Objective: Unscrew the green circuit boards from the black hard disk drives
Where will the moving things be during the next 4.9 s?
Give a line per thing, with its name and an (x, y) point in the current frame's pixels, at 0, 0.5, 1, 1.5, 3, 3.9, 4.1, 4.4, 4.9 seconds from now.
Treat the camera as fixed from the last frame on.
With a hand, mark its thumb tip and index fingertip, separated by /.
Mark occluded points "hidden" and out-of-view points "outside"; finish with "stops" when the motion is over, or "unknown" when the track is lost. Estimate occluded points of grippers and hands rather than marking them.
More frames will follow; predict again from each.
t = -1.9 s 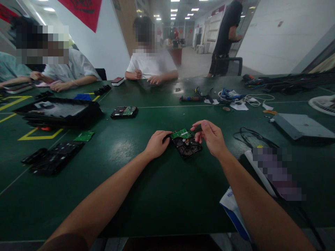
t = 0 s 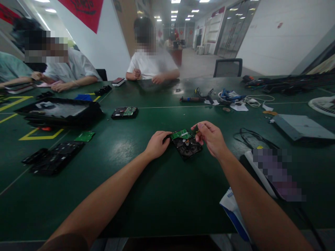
right hand: (198, 123)/(195, 128) (205, 118)/(195, 123) (201, 121)/(196, 125) (201, 121)/(198, 125) (201, 122)/(196, 125) (205, 119)/(199, 124) (205, 118)/(194, 121) (199, 122)/(196, 126) (206, 118)/(197, 118)

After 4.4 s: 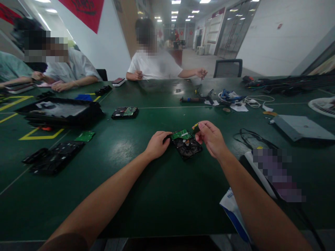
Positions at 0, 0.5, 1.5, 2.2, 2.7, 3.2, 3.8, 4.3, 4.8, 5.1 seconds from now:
right hand: (199, 123)/(196, 127) (207, 118)/(197, 119) (201, 122)/(198, 126) (202, 121)/(199, 125) (203, 121)/(197, 124) (204, 119)/(196, 122) (206, 120)/(200, 124) (204, 120)/(200, 125) (201, 121)/(199, 126) (208, 118)/(198, 123)

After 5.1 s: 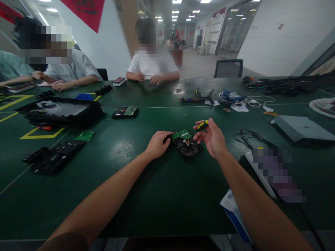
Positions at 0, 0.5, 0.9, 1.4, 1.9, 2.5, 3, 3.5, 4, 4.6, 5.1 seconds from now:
right hand: (209, 118)/(198, 123) (207, 119)/(199, 124) (201, 122)/(200, 126) (204, 120)/(198, 125) (207, 119)/(199, 124) (207, 119)/(199, 123) (208, 119)/(199, 122) (209, 119)/(199, 122) (202, 122)/(201, 123) (197, 127)/(203, 113) (195, 130)/(203, 113)

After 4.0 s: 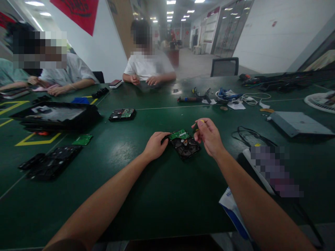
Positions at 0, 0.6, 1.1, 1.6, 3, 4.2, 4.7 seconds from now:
green and yellow screwdriver: (196, 126) (200, 124) (199, 128) (206, 125) (208, 133) (208, 128) (203, 121)
left hand: (167, 139)/(171, 133) (167, 139)/(171, 133) (167, 139)/(171, 133) (167, 139)/(171, 133) (172, 141)/(172, 132) (174, 143)/(173, 131) (175, 136)/(170, 129)
right hand: (198, 122)/(197, 123) (193, 126)/(199, 113) (192, 130)/(199, 113) (197, 126)/(210, 110) (204, 132)/(203, 129) (206, 127)/(209, 119) (200, 125)/(203, 114)

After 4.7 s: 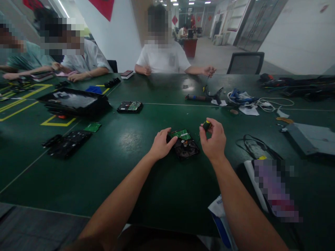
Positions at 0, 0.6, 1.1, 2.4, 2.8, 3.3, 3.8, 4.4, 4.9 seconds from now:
green and yellow screwdriver: (206, 126) (203, 128) (204, 127) (203, 129) (225, 130) (208, 137) (206, 138) stops
black hard drive with green circuit board: (184, 144) (184, 145) (184, 145) (186, 148) (187, 148) (181, 146) (181, 147) (178, 144) (178, 142)
left hand: (176, 137)/(172, 128) (176, 143)/(174, 132) (175, 143)/(175, 133) (178, 147)/(180, 138) (176, 146)/(180, 137) (171, 140)/(172, 130) (196, 162)/(189, 138) (183, 159)/(183, 140) (183, 155)/(182, 140)
right hand: (202, 129)/(207, 119) (199, 133)/(204, 116) (201, 133)/(205, 117) (194, 133)/(207, 118) (218, 129)/(230, 115) (203, 136)/(204, 130) (202, 137)/(202, 136) stops

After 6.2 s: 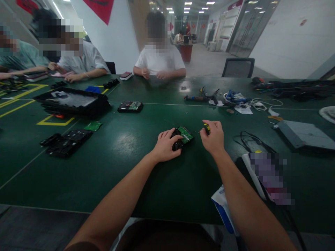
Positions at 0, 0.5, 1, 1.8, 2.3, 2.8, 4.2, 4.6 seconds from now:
green and yellow screwdriver: (207, 130) (208, 125) (211, 122) (202, 124) stops
right hand: (204, 128)/(203, 120) (204, 125)/(205, 118) (204, 125)/(217, 113) (196, 127)/(206, 113) (196, 129)/(204, 112) (197, 127)/(207, 113) stops

